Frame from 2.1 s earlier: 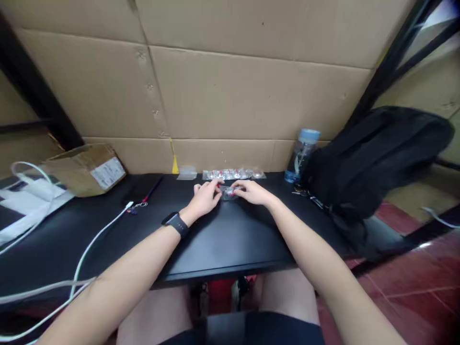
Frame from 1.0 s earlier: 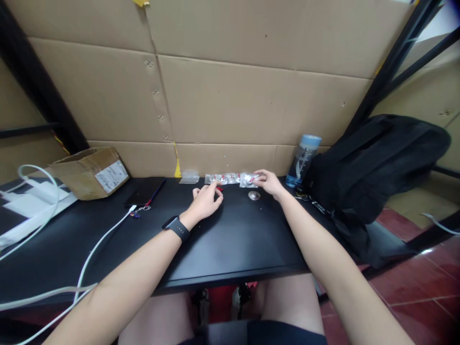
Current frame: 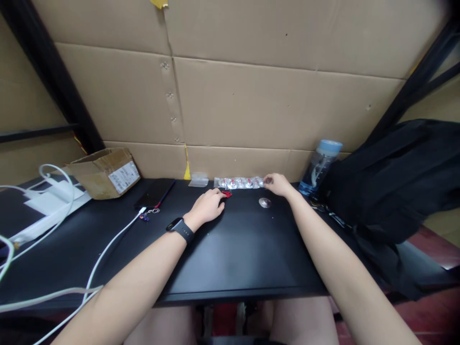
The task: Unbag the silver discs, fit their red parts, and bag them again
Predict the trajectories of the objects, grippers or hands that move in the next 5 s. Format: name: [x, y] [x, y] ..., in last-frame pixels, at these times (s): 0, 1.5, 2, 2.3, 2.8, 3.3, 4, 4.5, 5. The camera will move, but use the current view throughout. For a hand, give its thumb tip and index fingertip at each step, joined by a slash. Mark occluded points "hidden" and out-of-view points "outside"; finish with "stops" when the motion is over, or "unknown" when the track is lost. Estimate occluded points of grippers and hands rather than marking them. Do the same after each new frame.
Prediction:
silver disc: [264, 202] [258, 199] [242, 189] [236, 191] [236, 191] [234, 191] [238, 196] [245, 214] [246, 214]
small red fitting: [227, 194] [236, 208] [233, 191] [230, 191] [232, 191] [231, 192] [241, 195] [247, 210] [247, 211]
left hand: [223, 203]/[227, 199] [236, 205]/[233, 209] [237, 193]/[237, 194] [233, 192]/[234, 191] [233, 191]/[235, 191] [232, 193]/[233, 191] [226, 185]/[226, 183] [229, 204]/[231, 201] [229, 202]/[226, 208]
right hand: [264, 185]/[263, 183] [255, 206]/[253, 195] [242, 199]/[242, 186] [237, 203]/[238, 188] [236, 202]/[239, 189] [235, 202]/[239, 191] [242, 196]/[243, 200] [247, 206]/[247, 209] [263, 208]/[262, 199]

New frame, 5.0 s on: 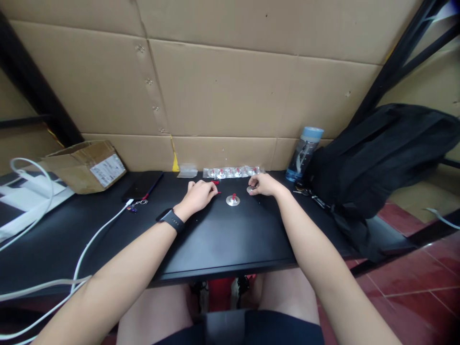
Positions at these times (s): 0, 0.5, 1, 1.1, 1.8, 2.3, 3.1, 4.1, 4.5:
silver disc: [233, 200] [233, 200] [233, 200] [233, 200] [233, 200] [233, 200] [233, 200] [222, 188] [222, 187]
silver disc: [252, 190] [233, 178] [221, 178] [222, 177] [222, 175] [223, 178] [232, 187] [223, 186] [222, 186]
small red fitting: [234, 196] [234, 196] [234, 196] [234, 196] [234, 196] [234, 196] [234, 196] [229, 189] [227, 186]
left hand: [217, 191]/[214, 197] [221, 184]/[221, 187] [220, 179]/[222, 181] [221, 180]/[223, 181] [219, 179]/[221, 177] [220, 179]/[220, 180] [220, 189]/[220, 188] stops
right hand: [251, 195]/[249, 187] [233, 187]/[231, 170] [221, 187]/[223, 171] [221, 187]/[223, 171] [223, 183]/[226, 171] [224, 180]/[222, 181] [226, 191]/[227, 190] [223, 187]/[222, 180] [221, 192]/[220, 182]

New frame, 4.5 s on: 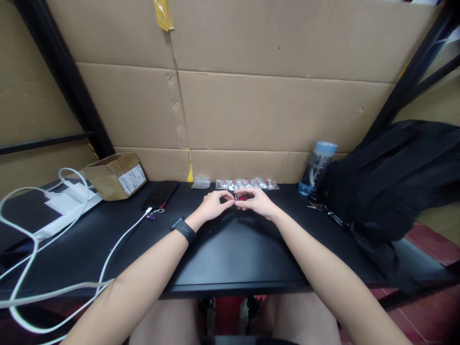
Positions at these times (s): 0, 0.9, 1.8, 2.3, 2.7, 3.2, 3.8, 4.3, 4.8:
silver disc: [236, 198] [251, 185] [254, 213] [249, 211] [247, 209] [244, 211] [241, 212] [240, 207] [238, 202]
silver disc: [235, 197] [250, 185] [254, 213] [250, 211] [247, 209] [244, 211] [241, 212] [240, 207] [238, 202]
small clear plastic bag: hidden [229, 193] [242, 205] [239, 204] [242, 206] [242, 209] [241, 211] [239, 207] [238, 202]
small red fitting: [241, 198] [255, 185] [257, 210] [251, 206] hidden hidden hidden hidden hidden
left hand: [233, 201]/[233, 201] [221, 195]/[224, 189] [242, 233]/[250, 221] [241, 235]/[250, 222] [241, 237]/[251, 223] [239, 235]/[247, 224] [232, 214]/[234, 210] [233, 204]/[224, 206] [233, 207]/[235, 197]
right hand: [235, 203]/[234, 193] [246, 191]/[246, 182] [257, 223]/[254, 213] [256, 217]/[247, 209] [247, 212]/[245, 200] [243, 202]/[242, 196] [248, 213]/[245, 210] [246, 205]/[248, 199] [243, 204]/[240, 203]

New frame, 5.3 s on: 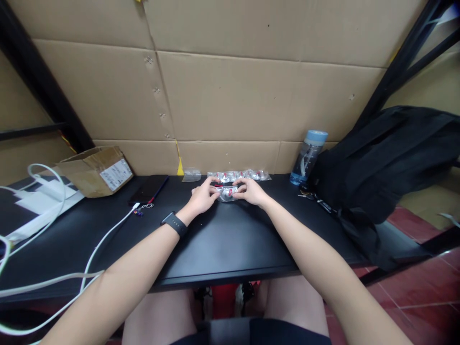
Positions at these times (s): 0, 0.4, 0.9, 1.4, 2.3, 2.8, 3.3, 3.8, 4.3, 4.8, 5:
silver disc: [228, 194] [227, 195] [226, 195] [234, 175] [229, 181] [231, 180] [235, 182] stops
silver disc: [228, 194] [227, 195] [226, 195] [234, 175] [229, 181] [231, 180] [235, 182] stops
small clear plastic bag: [228, 194] [227, 195] [226, 196] [235, 174] [229, 181] [231, 180] [235, 182] stops
silver disc: hidden hidden hidden [256, 195] [256, 195] [256, 195] [254, 190] [254, 196] [262, 197] [249, 192] [237, 184]
small red fitting: hidden hidden hidden [218, 187] [218, 187] [218, 187] [221, 191] [223, 193] [228, 192] [228, 193] [229, 189]
left hand: [218, 194]/[220, 183] [219, 196]/[220, 185] [219, 196]/[220, 186] [213, 194]/[216, 183] [217, 195]/[222, 191] [216, 194]/[220, 195] [218, 193]/[223, 191] [222, 193]/[226, 189] [226, 192]/[229, 191] [229, 193]/[230, 189] [229, 189]/[228, 183]
right hand: [231, 197]/[233, 188] [231, 200]/[233, 192] [230, 200]/[234, 192] [238, 178]/[241, 171] [231, 185]/[228, 182] [234, 179]/[232, 176] [251, 201]/[249, 191] [253, 204]/[249, 193] [263, 207]/[258, 196] [251, 202]/[244, 191] [237, 196]/[233, 182]

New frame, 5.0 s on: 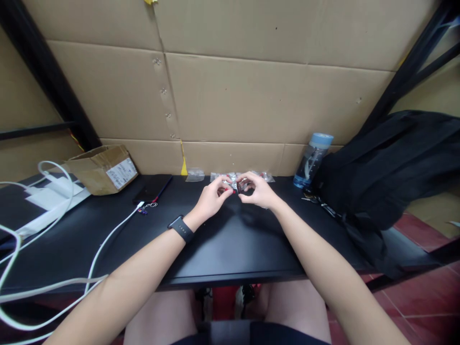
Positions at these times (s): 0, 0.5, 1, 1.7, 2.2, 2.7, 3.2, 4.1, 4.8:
silver disc: [241, 186] [229, 186] [229, 183] [240, 199] [240, 206] stops
silver disc: hidden hidden hidden hidden [262, 202] [261, 202] [255, 195] [230, 185] [232, 184]
small red fitting: [233, 190] [226, 182] [229, 181] [243, 195] [241, 204] stops
left hand: [233, 191]/[232, 184] [230, 184]/[226, 178] [230, 183]/[221, 178] [219, 193]/[223, 187] [220, 192]/[223, 185] [220, 190]/[222, 189] [224, 188]/[228, 188] [227, 185]/[231, 185] [229, 183]/[231, 183]
right hand: [241, 197]/[237, 184] [231, 195]/[230, 183] [229, 190]/[232, 185] [243, 195]/[244, 197] [264, 211]/[259, 197] [264, 210]/[257, 198] [257, 203]/[250, 194] [230, 195]/[233, 182] [234, 186]/[235, 193]

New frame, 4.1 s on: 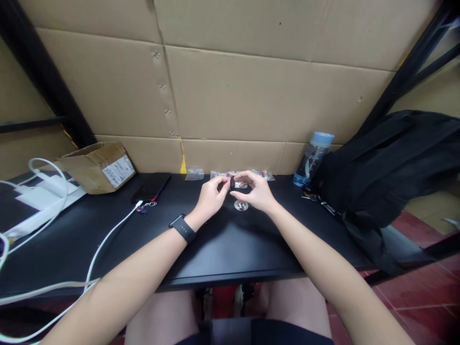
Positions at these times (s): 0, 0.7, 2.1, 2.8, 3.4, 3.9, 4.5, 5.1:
silver disc: [241, 205] [241, 205] [235, 187] [232, 189] [232, 192] [234, 218] [239, 199] [230, 180]
silver disc: [232, 183] [234, 183] [233, 184] [232, 189] [232, 191] [234, 218] [239, 199] [230, 180]
small red fitting: [241, 203] [241, 203] [239, 185] [238, 192] [237, 198] [234, 219] [239, 197] [234, 177]
small red fitting: [228, 180] [232, 182] [230, 184] [229, 186] [229, 188] [218, 182] [220, 183] [225, 187]
left hand: [229, 183]/[232, 183] [231, 181]/[232, 182] [231, 185]/[230, 187] [233, 189]/[231, 190] [233, 189]/[231, 189] [220, 185]/[222, 187] [223, 186]/[223, 187] [230, 185]/[228, 186]
right hand: [232, 194]/[235, 180] [236, 184]/[237, 192] [236, 184]/[239, 186] [233, 189]/[230, 181] [235, 184]/[228, 182] [237, 223]/[228, 203] [242, 204]/[229, 196] [232, 188]/[239, 181]

